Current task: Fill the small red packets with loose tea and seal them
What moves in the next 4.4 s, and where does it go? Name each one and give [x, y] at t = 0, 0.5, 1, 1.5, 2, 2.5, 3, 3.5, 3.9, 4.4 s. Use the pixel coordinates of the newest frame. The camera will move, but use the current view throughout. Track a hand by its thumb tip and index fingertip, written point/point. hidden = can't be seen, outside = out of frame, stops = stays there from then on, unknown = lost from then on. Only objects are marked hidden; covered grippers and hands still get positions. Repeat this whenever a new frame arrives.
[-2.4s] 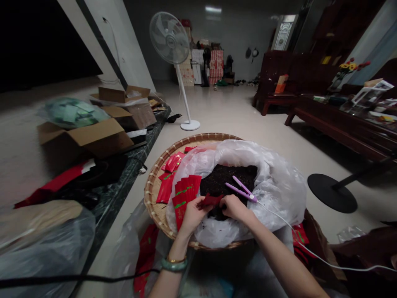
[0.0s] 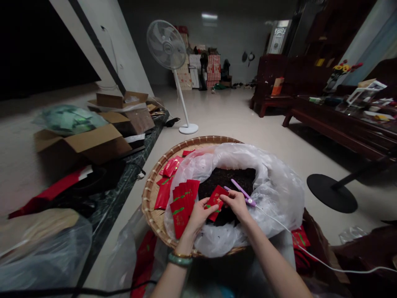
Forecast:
purple handheld heat sealer: [243, 193] [243, 193] [243, 193] [236, 187] [226, 195] [228, 191] [230, 190] [228, 192] [231, 185] [238, 191]
left hand: [220, 205]/[218, 200] [219, 204]/[219, 203] [215, 201]/[217, 202] [216, 204]/[215, 201] [217, 205]/[216, 201] [212, 199]/[215, 206] [211, 199]/[215, 205] [213, 200]/[216, 206] [212, 200]/[215, 206] [214, 202]/[217, 208]
right hand: [220, 194]/[224, 200] [222, 196]/[224, 203] [224, 192]/[224, 197] [238, 193]/[238, 182] [227, 202]/[225, 194] [229, 197]/[226, 191] [232, 196]/[229, 189] [230, 198]/[228, 190] [232, 193]/[232, 186] [228, 188]/[226, 189]

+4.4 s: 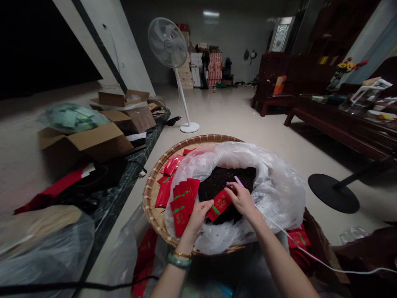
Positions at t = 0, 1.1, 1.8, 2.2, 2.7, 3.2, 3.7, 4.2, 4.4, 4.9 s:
small red tea packet: [179, 215] [179, 215] [184, 218] [216, 209] [220, 207] [221, 209] [218, 210] [219, 206] [217, 208] [213, 203]
left hand: [215, 201]/[217, 207] [191, 203]/[193, 195] [179, 200]/[178, 195] [212, 208]/[209, 195] [215, 210]/[215, 203] [217, 210]/[216, 203] [210, 208]/[211, 204] [215, 214]/[218, 196] [216, 214]/[219, 198] [214, 207]/[212, 196]
right hand: [229, 187]/[227, 188] [213, 200]/[211, 198] [220, 204]/[218, 202] [224, 202]/[225, 195] [230, 199]/[227, 188] [230, 198]/[230, 197] [221, 208]/[218, 206] [222, 203]/[215, 207] [222, 201]/[216, 209] [231, 196]/[226, 192]

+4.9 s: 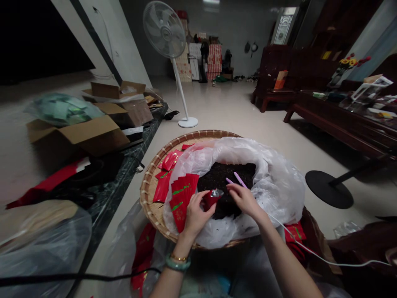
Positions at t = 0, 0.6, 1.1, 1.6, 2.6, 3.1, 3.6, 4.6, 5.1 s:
left hand: [212, 203]/[210, 192] [212, 203]/[208, 192] [212, 204]/[208, 192] [214, 203]/[210, 192] [209, 202]/[203, 191] [210, 202]/[204, 191] [212, 204]/[206, 191] [216, 199]/[216, 198] [213, 196]/[214, 197]
right hand: [229, 192]/[224, 188] [225, 216]/[218, 208] [227, 211]/[220, 207] [219, 197]/[212, 192] [219, 211]/[214, 207] [223, 198]/[221, 197] [215, 199]/[214, 197] [219, 196]/[221, 190] [220, 194]/[226, 203]

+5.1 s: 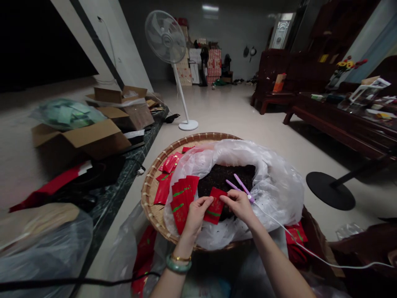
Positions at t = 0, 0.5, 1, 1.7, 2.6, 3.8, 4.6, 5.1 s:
purple handheld heat sealer: [241, 187] [241, 187] [241, 187] [241, 187] [241, 187] [231, 181] [225, 187] [223, 189]
left hand: [214, 198]/[215, 198] [220, 204]/[219, 199] [219, 208]/[219, 202] [220, 212]/[220, 204] [215, 206]/[214, 200] [211, 196]/[215, 199] [216, 202]/[216, 202] [218, 204]/[217, 204]
right hand: [220, 195]/[226, 204] [219, 195]/[222, 198] [221, 196]/[218, 189] [219, 214]/[218, 211] [219, 193]/[217, 191] [233, 191]/[232, 179] [230, 194]/[225, 189] [227, 197]/[223, 190]

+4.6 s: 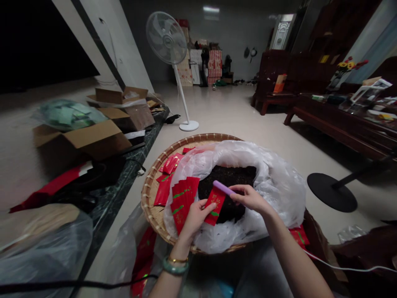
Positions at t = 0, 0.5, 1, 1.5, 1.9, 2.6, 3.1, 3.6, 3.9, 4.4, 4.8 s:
purple handheld heat sealer: [225, 190] [224, 192] [226, 192] [229, 186] [234, 188] [240, 192] stops
small red tea packet: [214, 206] [215, 209] [214, 208] [213, 206] [217, 207] [225, 193] hidden hidden hidden hidden hidden
small red tea packet: [179, 215] [179, 215] [179, 215] [179, 215] [179, 215] [179, 215] [181, 216] [190, 198] [212, 205] stops
left hand: [217, 204]/[217, 204] [218, 206]/[218, 206] [212, 202]/[213, 204] [208, 202]/[208, 203] [211, 203]/[212, 205] [207, 204]/[210, 201] [181, 207]/[178, 196] [179, 201]/[174, 201] [207, 209]/[203, 202] [210, 211]/[208, 207] [204, 209]/[207, 208]
right hand: [230, 196]/[226, 191] [228, 199]/[224, 192] [230, 199]/[225, 193] [233, 193]/[229, 187] [234, 184]/[231, 184] [231, 183]/[236, 188] [209, 203]/[206, 198] [215, 202]/[214, 192] [222, 200]/[223, 185] [226, 202]/[225, 187] [227, 199]/[226, 202]

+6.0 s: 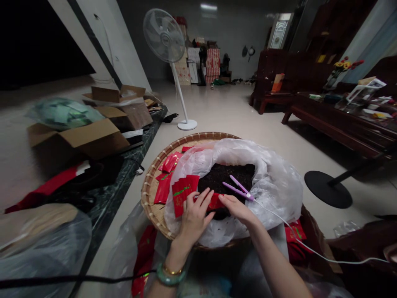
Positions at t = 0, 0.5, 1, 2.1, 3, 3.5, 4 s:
left hand: [210, 209]/[211, 190] [206, 206]/[205, 192] [208, 205]/[206, 193] [211, 204]/[209, 192] [215, 204]/[208, 190] [214, 210]/[213, 204] [216, 205]/[215, 206]
right hand: [218, 195]/[210, 201] [227, 196]/[223, 195] [228, 215]/[222, 208] [225, 192]/[219, 189] [221, 194]/[219, 198] [221, 198]/[228, 205] [217, 208]/[220, 212]

